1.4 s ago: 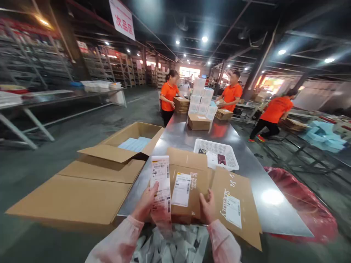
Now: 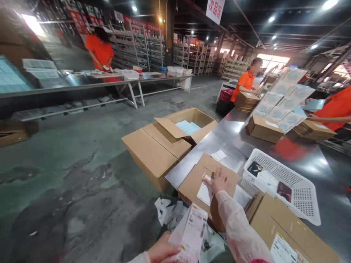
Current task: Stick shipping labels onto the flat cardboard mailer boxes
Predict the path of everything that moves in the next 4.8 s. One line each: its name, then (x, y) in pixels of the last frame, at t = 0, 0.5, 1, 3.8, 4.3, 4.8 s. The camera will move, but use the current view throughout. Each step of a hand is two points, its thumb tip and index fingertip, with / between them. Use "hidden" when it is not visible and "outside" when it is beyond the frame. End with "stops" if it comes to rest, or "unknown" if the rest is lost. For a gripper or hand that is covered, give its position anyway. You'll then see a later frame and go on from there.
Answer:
strip of shipping labels: (190, 234) (192, 198) (214, 218) (195, 169) (199, 210) (190, 209)
flat cardboard mailer box: (208, 186) (212, 190) outside hidden hidden hidden
flat cardboard mailer box: hidden hidden (224, 200) (279, 244) outside outside
left hand: (182, 249)/(186, 245) (192, 182)/(197, 180) (221, 211)/(214, 213) (195, 172)/(198, 174) (198, 198)/(197, 197) (197, 202)/(193, 203)
right hand: (205, 177)/(214, 169) (223, 204)/(230, 203) outside/(301, 251) (306, 259)/outside (192, 211)/(193, 204) (202, 190)/(202, 193)

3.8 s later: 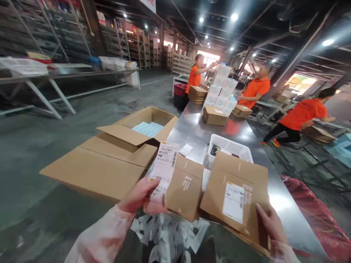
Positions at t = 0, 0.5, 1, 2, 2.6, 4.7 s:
strip of shipping labels: (162, 174) (176, 211) (168, 213) hidden (173, 208) (165, 175)
flat cardboard mailer box: (237, 199) (250, 210) (250, 210) (250, 210) hidden hidden
flat cardboard mailer box: (185, 186) (185, 186) (185, 186) (189, 184) (248, 209) (248, 209)
flat cardboard mailer box: hidden hidden hidden hidden (176, 183) (193, 180)
left hand: (163, 178)/(167, 177) (172, 200)/(172, 199) (173, 203)/(170, 205) unknown
right hand: (251, 199)/(257, 199) (168, 217)/(169, 208) (175, 189)/(177, 191) (202, 201)/(206, 196) (169, 213)/(167, 207) (209, 200)/(213, 193)

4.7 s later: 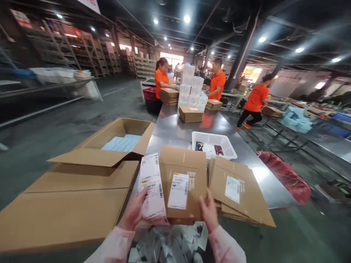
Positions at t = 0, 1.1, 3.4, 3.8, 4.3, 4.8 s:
strip of shipping labels: (152, 188) (158, 222) (155, 230) (157, 226) (144, 235) (151, 194)
flat cardboard mailer box: (182, 184) (223, 193) hidden hidden hidden hidden
flat cardboard mailer box: hidden hidden (165, 191) (165, 191) (165, 191) (176, 187)
left hand: (150, 189)/(155, 189) (154, 217)/(156, 216) (153, 216)/(151, 226) (160, 234)/(164, 228) (142, 230)/(147, 236) (152, 190)/(155, 193)
right hand: (203, 196)/(205, 188) (157, 214)/(161, 210) (153, 221)/(156, 220) (166, 185)/(169, 186) (156, 238)/(152, 229) (194, 199)/(198, 188)

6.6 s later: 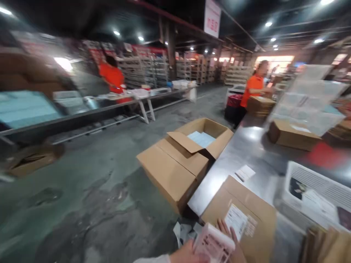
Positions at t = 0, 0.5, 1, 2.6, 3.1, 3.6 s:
strip of shipping labels: hidden (227, 187) (243, 245) outside (223, 251) (241, 231)
flat cardboard mailer box: (241, 221) (239, 182) outside outside outside hidden
flat cardboard mailer box: hidden hidden (237, 225) (237, 225) (236, 224) outside

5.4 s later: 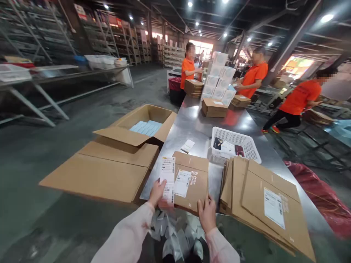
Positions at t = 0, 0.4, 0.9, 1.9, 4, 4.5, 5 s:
strip of shipping labels: (167, 181) (178, 190) (181, 212) (162, 202) hidden hidden (177, 194)
flat cardboard mailer box: (188, 183) (261, 198) (258, 195) (258, 195) hidden hidden hidden
flat cardboard mailer box: hidden hidden hidden hidden (185, 182) (188, 183) (271, 203)
left hand: (169, 179)/(170, 180) (177, 195)/(178, 193) (179, 201)/(177, 206) (160, 198)/(162, 205) unknown
right hand: (201, 199)/(204, 193) (285, 217)/(292, 214) (179, 207)/(180, 202) (177, 214)/(175, 201) (177, 186)/(180, 174) (198, 197)/(202, 194) (294, 219)/(298, 218)

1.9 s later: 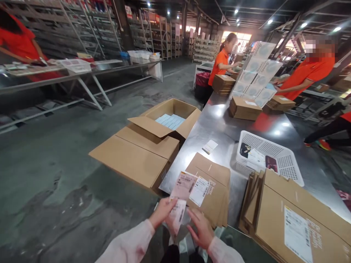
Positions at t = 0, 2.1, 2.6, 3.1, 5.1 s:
strip of shipping labels: (180, 201) hidden hidden (200, 201) hidden
flat cardboard mailer box: hidden (204, 186) (207, 188) (334, 257) outside
flat cardboard mailer box: hidden hidden hidden (222, 200) (208, 189)
right hand: (193, 218)/(192, 203) (195, 188)/(199, 176) (218, 207)/(221, 204) outside (223, 205)/(225, 204)

